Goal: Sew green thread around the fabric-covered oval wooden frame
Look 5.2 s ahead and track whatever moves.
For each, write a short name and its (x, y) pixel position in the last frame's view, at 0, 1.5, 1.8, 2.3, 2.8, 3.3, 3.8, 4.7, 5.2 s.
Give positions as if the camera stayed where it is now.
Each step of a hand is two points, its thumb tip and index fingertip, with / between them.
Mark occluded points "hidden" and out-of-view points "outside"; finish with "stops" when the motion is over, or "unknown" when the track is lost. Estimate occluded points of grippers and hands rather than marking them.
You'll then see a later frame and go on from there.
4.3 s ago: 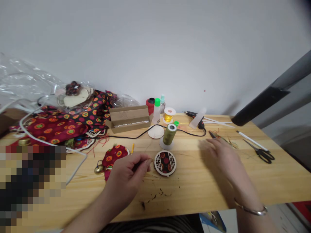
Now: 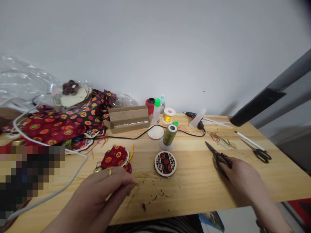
length of green thread with needle: hidden (163, 147) (164, 154) (158, 161) (160, 159) (160, 160) (160, 159) (160, 162) (160, 164)
right hand: (221, 161)/(224, 166) (206, 150)/(201, 149) (188, 155)/(182, 154) (160, 168)/(155, 162) (167, 160)/(162, 163) (165, 160)/(162, 164) (163, 160)/(161, 166) (163, 165)/(160, 168) (159, 165)/(162, 174)

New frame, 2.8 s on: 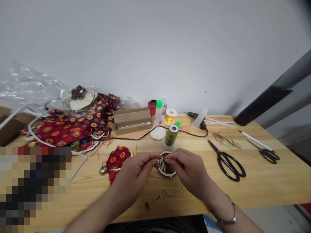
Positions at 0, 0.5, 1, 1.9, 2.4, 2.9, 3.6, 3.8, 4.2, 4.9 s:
length of green thread with needle: (162, 159) (162, 159) (162, 159) (162, 161) (162, 163) (162, 166) (163, 169) (162, 167) (161, 164) (164, 168)
left hand: (156, 160)/(165, 160) (159, 162)/(164, 163) (160, 160)/(164, 160) (163, 163)/(165, 160) (162, 164)/(165, 164) (162, 166)/(164, 170) (165, 170)/(163, 181) (164, 168)/(163, 180) (162, 164)/(164, 177) (165, 169)/(161, 180)
right hand: (169, 160)/(164, 162) (167, 159)/(164, 164) (165, 159)/(163, 165) (165, 164)/(162, 167) (161, 164)/(163, 173) (171, 160)/(165, 152) (162, 172)/(159, 168) (163, 169)/(160, 168) (166, 166)/(161, 168) (173, 160)/(167, 158)

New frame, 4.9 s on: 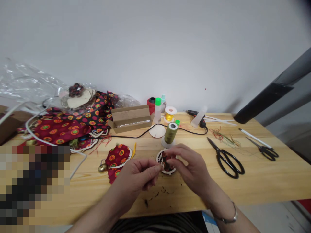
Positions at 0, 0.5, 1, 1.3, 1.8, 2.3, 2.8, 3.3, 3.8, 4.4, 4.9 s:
large black scissors: (225, 157) (222, 156) (221, 157) (196, 188) (180, 190) (175, 184) (177, 182) (218, 155) stops
length of green thread with needle: (163, 165) (159, 163) (156, 162) (156, 162) (158, 165) (158, 168) (159, 167) (154, 166) (159, 185) (156, 184) (178, 187)
left hand: (163, 166)/(160, 177) (157, 162)/(158, 166) (155, 160)/(157, 165) (154, 161)/(156, 166) (159, 165)/(162, 170) (159, 168)/(165, 172) (159, 167)/(164, 170) (153, 165)/(154, 167) (156, 182)/(157, 188) (150, 173)/(149, 179) (131, 146)/(132, 149)
right hand: (172, 157)/(166, 156) (224, 160)/(224, 158) (219, 160)/(219, 155) (190, 209)/(184, 186) (178, 208)/(174, 198) (172, 201)/(172, 198) (171, 198)/(179, 197) (214, 155)/(222, 164) (220, 155)/(225, 159) (168, 205)/(158, 205) unknown

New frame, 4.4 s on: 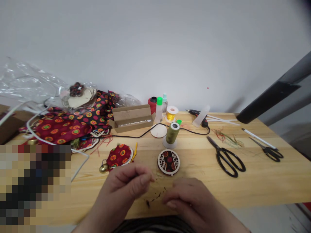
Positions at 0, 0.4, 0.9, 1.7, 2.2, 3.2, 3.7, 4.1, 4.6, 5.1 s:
length of green thread with needle: (158, 186) (181, 189) (167, 158) (167, 156) (159, 159) (148, 157) (149, 140) (155, 135) (161, 129) (147, 155)
left hand: (152, 175)/(151, 180) (132, 146)/(133, 149) (140, 151)/(141, 153) (154, 158)/(156, 165) (155, 158)/(160, 159) (147, 156)/(146, 163) (141, 160)/(140, 169) (142, 159)/(142, 166) (144, 159)/(144, 166) (143, 154)/(143, 159)

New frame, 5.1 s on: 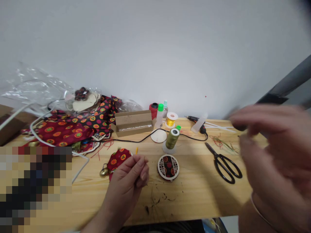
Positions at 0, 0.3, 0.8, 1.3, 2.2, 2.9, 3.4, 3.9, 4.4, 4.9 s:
length of green thread with needle: (150, 159) (153, 162) (158, 164) (158, 174) (159, 170) (161, 169) (161, 170) (156, 172) (154, 184) (162, 174)
left hand: (147, 158)/(146, 163) (150, 160)/(150, 162) (156, 162)/(155, 168) (156, 162)/(159, 165) (162, 169)/(166, 177) (163, 170)/(169, 177) (165, 172)/(168, 178) (150, 161)/(151, 164) (147, 166)/(149, 170) (159, 170)/(162, 173)
right hand: (243, 143)/(236, 119) (190, 181)/(187, 190) (164, 164)/(164, 161) (161, 183)/(162, 190) (164, 168)/(158, 164) (166, 166)/(166, 174) (165, 165)/(164, 172) (167, 178)/(164, 183) (167, 196)/(164, 202) (171, 178)/(170, 185)

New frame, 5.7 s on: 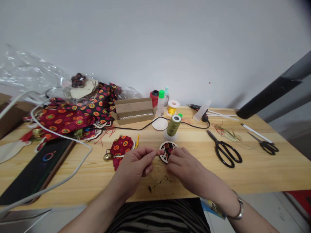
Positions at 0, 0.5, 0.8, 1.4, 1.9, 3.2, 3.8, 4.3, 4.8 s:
length of green thread with needle: (164, 159) (167, 153) (165, 150) (164, 151) (165, 150) (165, 151) (166, 148) (162, 149) (161, 151)
left hand: (161, 153)/(162, 154) (169, 155)/(170, 160) (165, 150)/(168, 154) (165, 149)/(166, 154) (167, 151)/(169, 156) (167, 155)/(167, 163) (165, 152)/(162, 164) (166, 152)/(163, 161) (162, 148)/(163, 155)
right hand: (172, 169)/(171, 174) (174, 147)/(170, 152) (168, 148)/(166, 148) (167, 153)/(168, 156) (167, 146)/(168, 149) (166, 147)/(166, 152) (170, 141)/(166, 148) (163, 146)/(163, 147) (163, 155)/(165, 158)

